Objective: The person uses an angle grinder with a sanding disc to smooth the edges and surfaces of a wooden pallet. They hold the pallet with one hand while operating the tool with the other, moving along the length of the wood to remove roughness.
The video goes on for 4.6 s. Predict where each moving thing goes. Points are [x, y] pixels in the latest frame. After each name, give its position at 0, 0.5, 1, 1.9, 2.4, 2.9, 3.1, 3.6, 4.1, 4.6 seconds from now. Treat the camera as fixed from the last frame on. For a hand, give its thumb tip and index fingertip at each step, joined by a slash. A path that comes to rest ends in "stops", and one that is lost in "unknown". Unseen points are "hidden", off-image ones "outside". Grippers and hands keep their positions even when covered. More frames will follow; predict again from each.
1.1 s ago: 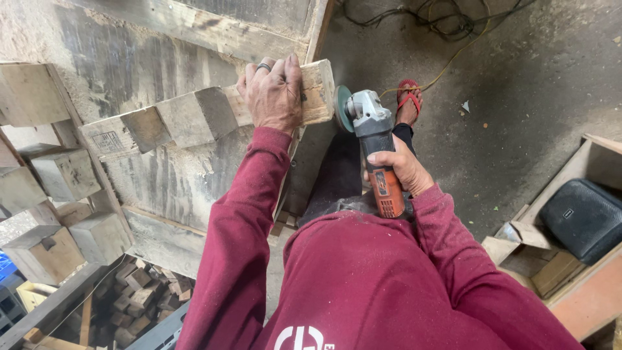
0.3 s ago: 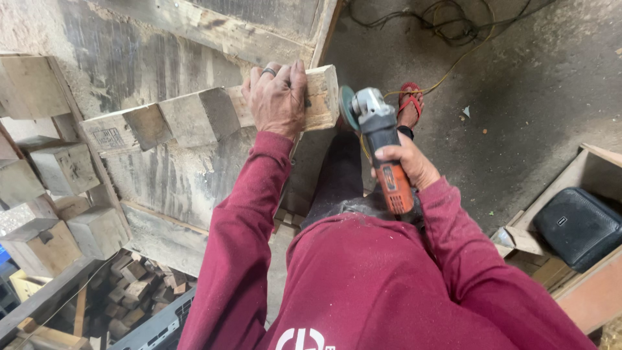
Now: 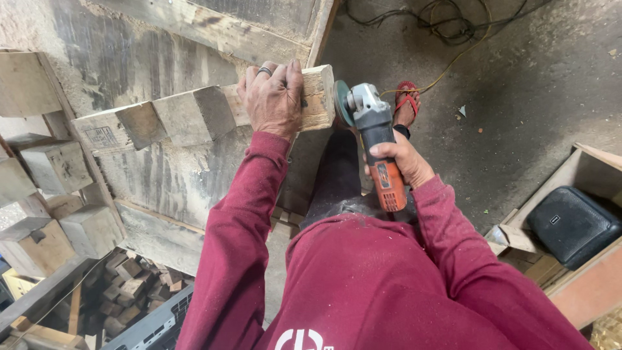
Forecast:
orange and black angle grinder: [377, 142] [378, 154] [377, 147] [376, 169] [380, 164] [381, 135] [380, 145] [382, 125] [381, 131] [377, 159]
right hand: [375, 150]/[371, 143] [375, 160]/[370, 146] [372, 156]/[369, 142] [373, 181]/[366, 168] [379, 174]/[370, 160] [380, 141]/[374, 135] [379, 147]/[372, 141] [380, 133]/[373, 127] [379, 136]/[370, 135] [376, 172]/[368, 161]

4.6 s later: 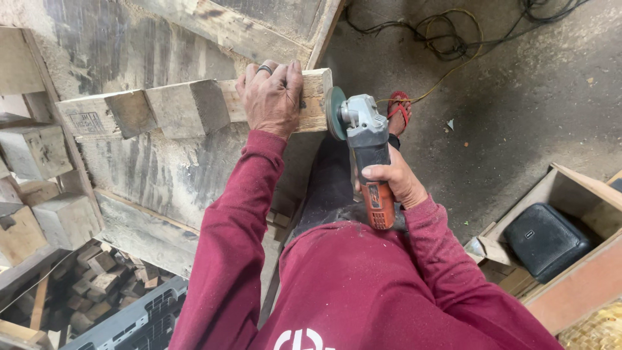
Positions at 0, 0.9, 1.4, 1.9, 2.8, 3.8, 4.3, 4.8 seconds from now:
orange and black angle grinder: [370, 157] [371, 156] [372, 139] [387, 168] [400, 81] [257, 79] [216, 92] [191, 102]
wooden pallet plank with blocks: [195, 107] [193, 104] [191, 103] [189, 111] [211, 123] [197, 119] [196, 127] [186, 132]
left hand: [298, 64]/[294, 72] [299, 69]/[293, 81] [303, 68]/[297, 77] [291, 72]/[288, 65] [388, 197]/[383, 174] [252, 124]/[233, 66] [260, 123]/[214, 85] [242, 122]/[205, 121]
right hand: [368, 170]/[361, 158] [370, 168]/[362, 158] [371, 143]/[364, 135] [381, 178]/[377, 163] [394, 106]/[386, 85] [255, 99]/[261, 90] [213, 110]/[225, 100] [191, 123]/[208, 111]

